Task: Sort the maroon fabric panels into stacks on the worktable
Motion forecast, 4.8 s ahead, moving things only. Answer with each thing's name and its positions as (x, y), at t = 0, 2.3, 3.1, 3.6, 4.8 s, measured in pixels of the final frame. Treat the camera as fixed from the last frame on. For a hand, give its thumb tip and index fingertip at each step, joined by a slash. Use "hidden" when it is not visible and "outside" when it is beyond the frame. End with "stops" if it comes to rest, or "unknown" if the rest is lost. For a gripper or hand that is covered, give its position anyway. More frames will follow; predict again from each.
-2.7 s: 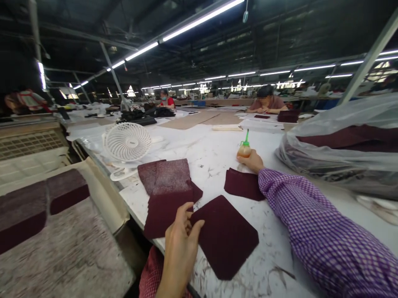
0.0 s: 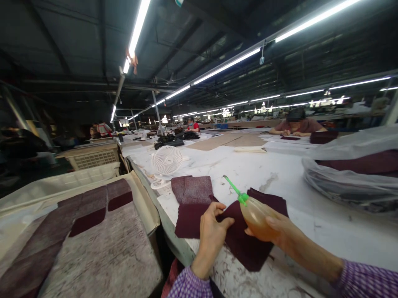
maroon fabric panel: (247, 240) (231, 249) (246, 258) (239, 259) (238, 259)
left hand: (232, 220)/(227, 210) (206, 216)/(203, 214) (223, 233)/(225, 240) (214, 228)/(223, 234) (211, 230)/(211, 243)
right hand: (265, 216)/(248, 200) (282, 251)/(266, 222) (243, 228)/(246, 242) (241, 226)/(239, 236) (241, 230)/(240, 236)

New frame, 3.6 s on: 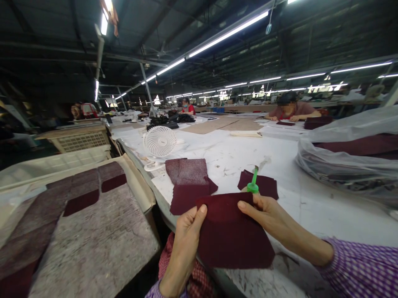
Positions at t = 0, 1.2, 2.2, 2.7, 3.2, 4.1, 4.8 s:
glue bottle with green nozzle: (251, 192) (251, 192) (251, 192) (251, 192) (247, 200) (273, 166) (273, 166)
maroon fabric panel: (231, 232) (230, 232) (236, 226) (234, 228) (209, 229) (219, 230) (258, 249)
left hand: (208, 207)/(216, 212) (205, 208)/(205, 219) unknown
right hand: (236, 204)/(232, 212) (235, 207)/(233, 212) (243, 222)/(241, 223) (237, 247)/(228, 243) (246, 208)/(249, 186) (269, 171)/(275, 165) (254, 226)/(247, 218)

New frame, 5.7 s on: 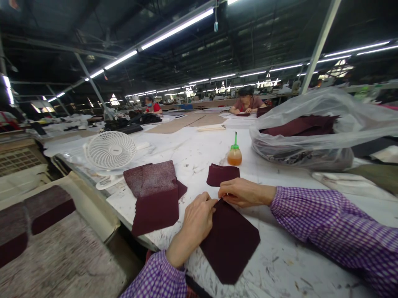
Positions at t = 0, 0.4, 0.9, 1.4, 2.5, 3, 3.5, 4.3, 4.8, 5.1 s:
maroon fabric panel: (228, 240) (231, 237) (232, 235) (229, 237) (233, 236) (221, 185) (221, 179) stops
maroon fabric panel: (157, 211) (157, 211) (157, 211) (157, 211) (157, 211) (156, 206) (153, 202) (156, 204) (153, 202) (88, 207)
left hand: (212, 207)/(220, 206) (210, 208)/(219, 211) (209, 210)/(218, 211) (198, 215)/(202, 224) (165, 227)/(165, 218) (154, 214)/(161, 215) (136, 203)/(139, 210) (147, 209)/(152, 213) (136, 201)/(138, 206) (63, 210)/(62, 210)
right hand: (225, 198)/(221, 200) (224, 196)/(226, 200) (231, 196)/(222, 197) (228, 204)/(215, 208) (215, 219)/(212, 209) (206, 175)/(201, 172) (170, 207)/(168, 205) (164, 202)/(169, 208) (166, 216)/(162, 208) (163, 216)/(160, 208)

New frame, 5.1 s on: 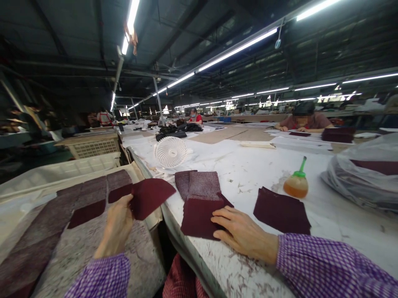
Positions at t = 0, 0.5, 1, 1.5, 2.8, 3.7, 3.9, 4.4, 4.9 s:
maroon fabric panel: (151, 196) (244, 268) outside outside outside outside (301, 291) (292, 225) (297, 221)
left hand: (139, 194)/(139, 194) outside (271, 254)/(281, 257) (273, 253)/(283, 258) (253, 264)/(261, 271) (205, 246)/(207, 232) (193, 238)/(196, 229) (223, 235)/(222, 228) (201, 214)/(204, 217)
right hand: (214, 231)/(209, 219) (249, 248)/(239, 221) (296, 253)/(279, 236) (299, 248)/(288, 247) (306, 270)/(275, 259) (273, 261)/(261, 252) (276, 239)/(283, 244) (278, 198)/(273, 199) (245, 207)/(238, 209)

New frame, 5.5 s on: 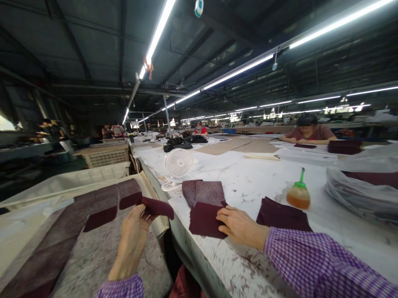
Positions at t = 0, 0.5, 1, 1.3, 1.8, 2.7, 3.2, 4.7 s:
maroon fabric panel: (157, 207) (239, 252) (285, 285) (284, 277) (288, 278) outside outside outside
left hand: (147, 204)/(145, 205) (248, 287)/(251, 291) (275, 261)/(271, 268) (279, 264)/(275, 263) (280, 262)/(280, 256) (272, 257)/(283, 259) (268, 258)/(282, 271) (232, 269)/(243, 276)
right hand: (219, 226)/(215, 223) (247, 254)/(239, 225) (291, 283)/(261, 242) (288, 277)/(263, 241) (284, 275)/(261, 248) (292, 252)/(284, 254) (287, 256)/(290, 263) (275, 271)/(244, 264)

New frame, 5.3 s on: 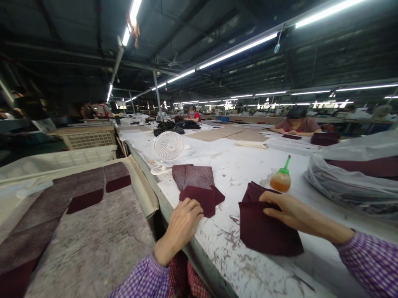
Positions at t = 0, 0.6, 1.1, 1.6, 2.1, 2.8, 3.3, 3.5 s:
maroon fabric panel: (269, 226) (273, 204) stops
maroon fabric panel: (200, 199) (197, 196) (167, 181) (203, 213) (255, 288) (261, 276) (258, 264) (256, 253)
left hand: (203, 212)/(204, 215) (202, 202)/(199, 201) (157, 178)/(160, 178) (206, 227)/(213, 222) (247, 239)/(249, 225) (258, 232)/(259, 231) (250, 232)/(259, 237) (249, 236)/(258, 238)
right hand: (265, 209)/(263, 209) (210, 208)/(202, 198) (210, 207)/(207, 202) (220, 202)/(211, 204) (259, 254)/(245, 228) (264, 228)/(258, 231) (269, 234)/(258, 238) (267, 236)/(256, 235)

